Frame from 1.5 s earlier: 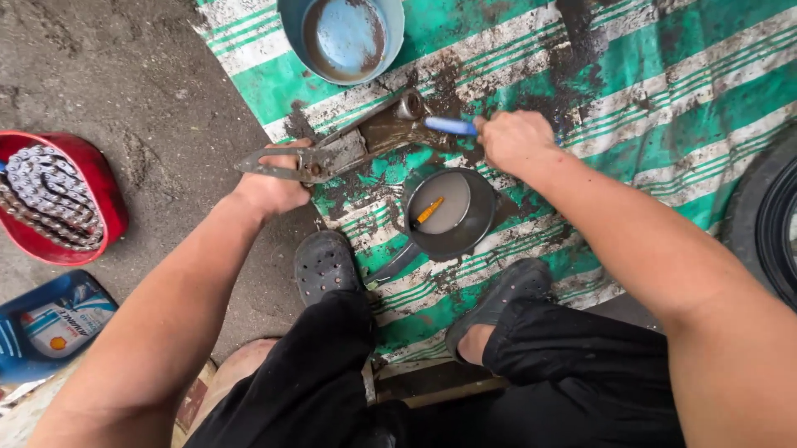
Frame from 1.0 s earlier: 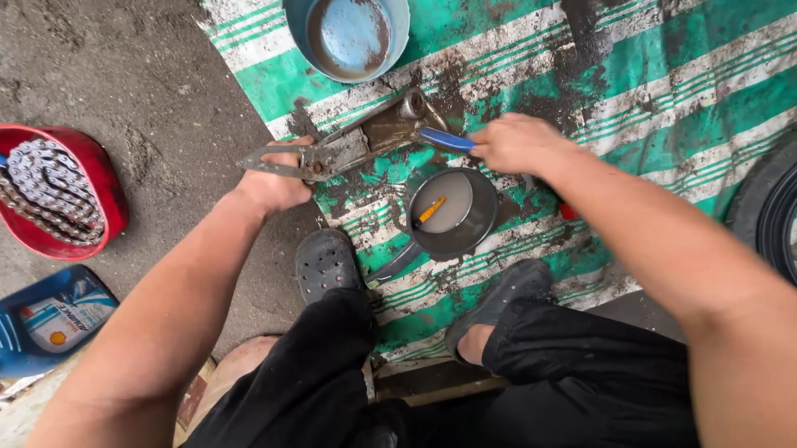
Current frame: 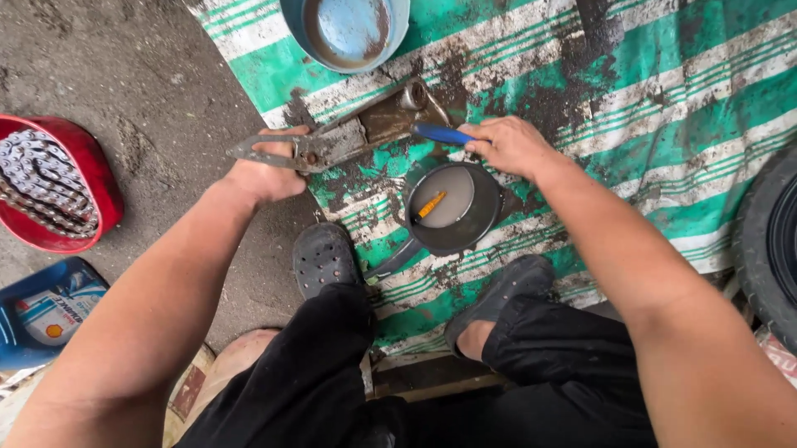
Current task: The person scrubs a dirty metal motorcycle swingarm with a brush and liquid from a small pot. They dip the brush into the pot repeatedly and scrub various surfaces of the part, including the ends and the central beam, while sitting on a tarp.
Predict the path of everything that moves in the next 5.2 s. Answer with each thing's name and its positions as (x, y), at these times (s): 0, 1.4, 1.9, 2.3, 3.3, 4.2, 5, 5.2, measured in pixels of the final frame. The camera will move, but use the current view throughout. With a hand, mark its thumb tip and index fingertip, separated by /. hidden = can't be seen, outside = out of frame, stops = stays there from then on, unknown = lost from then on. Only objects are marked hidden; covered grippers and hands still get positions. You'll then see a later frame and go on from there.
blue-handled wire brush: (451, 136) (416, 117) (404, 125) (403, 129) (375, 113) (444, 95) (448, 118) (447, 112)
left hand: (298, 172)/(306, 146) (294, 176)/(307, 154) (297, 180)/(307, 156) (298, 186)/(304, 162) (281, 179)/(267, 176) (289, 178)/(290, 173) (296, 179)/(304, 165) (297, 178)/(305, 160)
right hand: (467, 147)/(460, 136) (430, 125)/(424, 115) (420, 136)/(416, 125) (417, 143)/(413, 123) (388, 117)/(382, 105) (453, 118)/(453, 113) (457, 148)/(461, 145) (462, 139)/(466, 135)

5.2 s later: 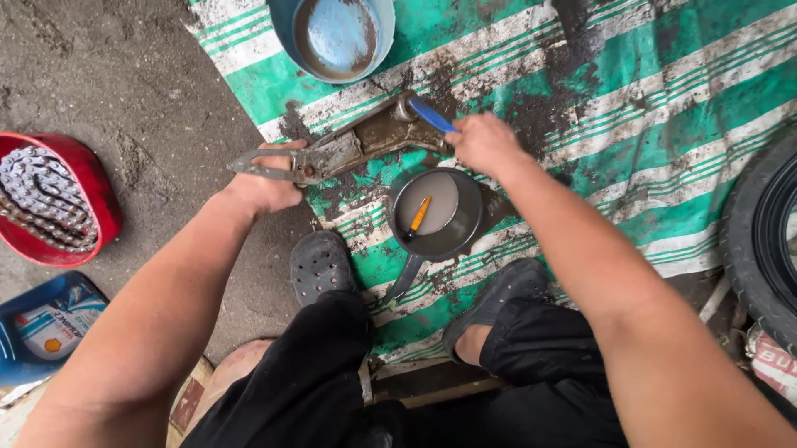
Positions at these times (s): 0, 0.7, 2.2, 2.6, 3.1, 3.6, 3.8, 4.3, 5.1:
metal motorcycle swingarm: (342, 149) (341, 146) (343, 149) (343, 149) (345, 153) (349, 157) (347, 152) (367, 148) (355, 148)
blue-handled wire brush: (437, 119) (435, 113) (454, 137) (473, 123) (519, 162) (529, 180) stops
left hand: (292, 186)/(300, 169) (294, 184)/(301, 168) (299, 179)/(304, 165) (300, 180)/(306, 168) (315, 187)/(310, 165) (339, 198)/(318, 169) (334, 194)/(314, 167) (357, 189)/(342, 143) (320, 187)/(332, 136)
right hand: (452, 145)/(456, 141) (443, 128)/(446, 132) (470, 146)/(481, 149) (489, 138)/(488, 130) (510, 184)/(512, 182) (436, 205)/(423, 202) (409, 176)/(402, 179) (432, 170)/(413, 183) (397, 182)/(392, 189)

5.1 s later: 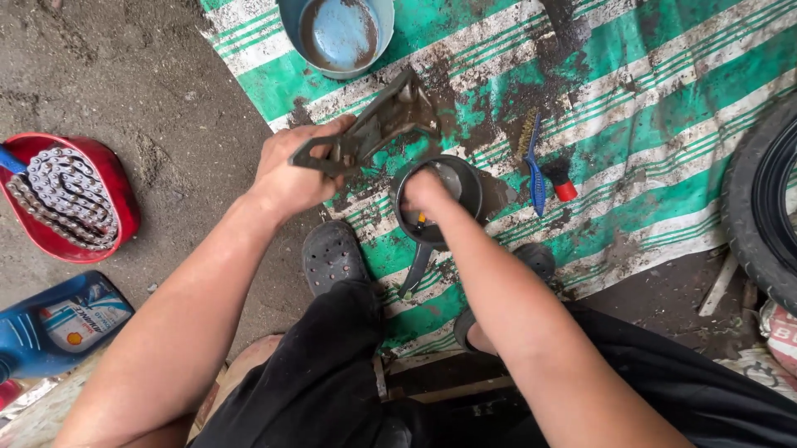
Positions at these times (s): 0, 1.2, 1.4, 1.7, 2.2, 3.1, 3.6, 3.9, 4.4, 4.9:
metal motorcycle swingarm: (367, 129) (367, 129) (364, 130) (361, 129) (361, 131) (351, 129) (345, 131) (342, 135) (338, 145) (348, 154)
red-handled black bristle brush: (560, 182) (560, 182) (560, 182) (560, 182) (560, 182) (560, 182) (560, 182) (560, 182) (562, 171) (540, 141)
left hand: (336, 167)/(345, 119) (333, 145)/(346, 125) (333, 143)/(346, 123) (334, 145)/(343, 122) (335, 153)/(340, 125) (325, 173)/(332, 124) (334, 171)/(330, 148) (342, 166)/(332, 147) (316, 186)/(317, 137) (321, 187)/(325, 146)
right hand: (405, 175)/(400, 183) (420, 205)/(429, 185) (439, 188)/(437, 173) (428, 212)/(429, 216) (434, 200)/(433, 211) (428, 205)/(430, 208) (418, 196)/(418, 209) (424, 147)/(407, 113) (553, 182)/(568, 174) (531, 152)/(546, 145)

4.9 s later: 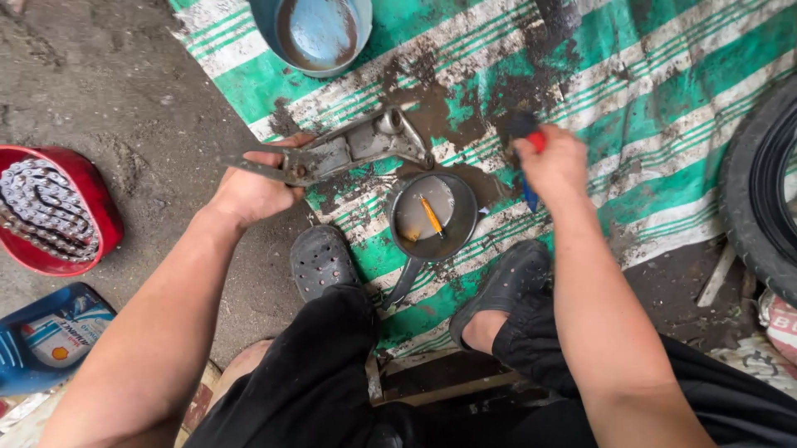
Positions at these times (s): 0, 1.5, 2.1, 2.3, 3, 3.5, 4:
red-handled black bristle brush: (529, 133) (367, 142) (357, 143) (367, 139) stops
left hand: (304, 189)/(308, 145) (307, 189)/(313, 151) (303, 179)/(315, 139) (299, 181)/(310, 144) (293, 174)/(306, 150) (291, 172)/(309, 145) (292, 167)/(307, 148)
right hand: (521, 145)/(537, 137) (380, 161)/(368, 144) (372, 150)/(364, 139) (365, 123)/(375, 128) (379, 156)/(368, 142) (384, 149)/(368, 141) (399, 148)/(382, 147)

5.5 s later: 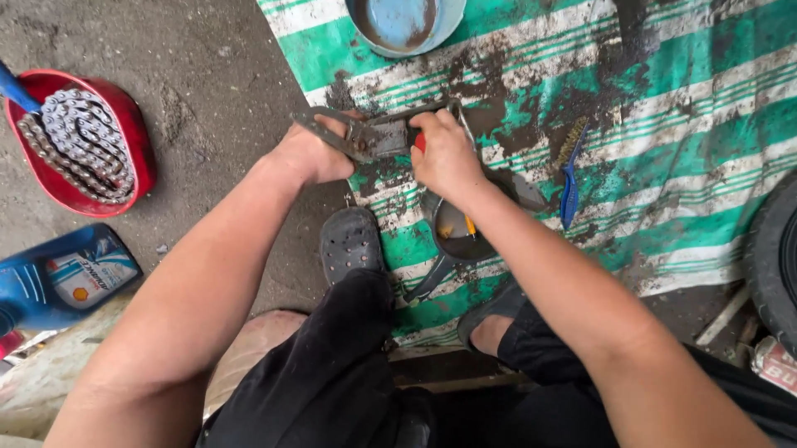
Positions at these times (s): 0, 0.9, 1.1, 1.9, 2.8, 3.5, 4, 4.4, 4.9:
metal motorcycle swingarm: (384, 138) (409, 144) (413, 147) (418, 142) (415, 150) (418, 136) stops
red-handled black bristle brush: (418, 139) (462, 119) (444, 120) (449, 118) (459, 128) (471, 104) (453, 112) (465, 100) (474, 112)
left hand: (346, 154)/(358, 132) (393, 172)/(381, 156) (402, 172)/(383, 165) (410, 164)/(387, 162) (412, 162)/(390, 165) (406, 160)/(397, 164) (416, 157)/(395, 163) stops
right hand: (415, 154)/(412, 131) (462, 130)/(470, 121) (446, 120)/(452, 114) (455, 108)/(454, 118) (477, 106)/(473, 116) (471, 112)/(482, 95) (454, 123)/(462, 102) (468, 115)/(477, 100) (475, 128)/(485, 112)

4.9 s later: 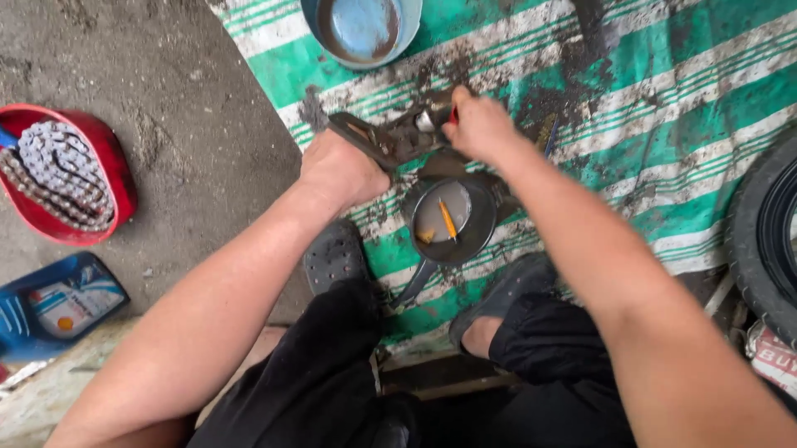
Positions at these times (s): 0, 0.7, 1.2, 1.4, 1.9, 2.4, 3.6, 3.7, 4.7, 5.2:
metal motorcycle swingarm: (391, 141) (388, 140) (386, 147) (383, 145) (386, 144) (361, 159) (371, 142) (378, 147) (382, 140) (359, 153)
red-handled black bristle brush: (447, 116) (432, 124) (431, 128) (420, 127) (418, 131) (434, 139) (435, 122) (448, 125) (443, 117) (445, 132)
left hand: (390, 168)/(369, 171) (384, 165)/(367, 172) (382, 162)/(367, 171) (381, 165)/(367, 170) (383, 165)/(368, 171) (338, 181)/(333, 153) (340, 175)/(334, 170) (344, 174)/(341, 172) (354, 166)/(348, 169) (332, 181)/(330, 154)
right hand: (449, 131)/(457, 115) (432, 139)/(436, 119) (435, 137)/(436, 119) (427, 136)/(434, 120) (441, 134)/(428, 120) (425, 154)/(433, 139) (435, 137)/(445, 130) (439, 135)/(451, 128) (432, 128)/(444, 122) (439, 139)/(452, 140)

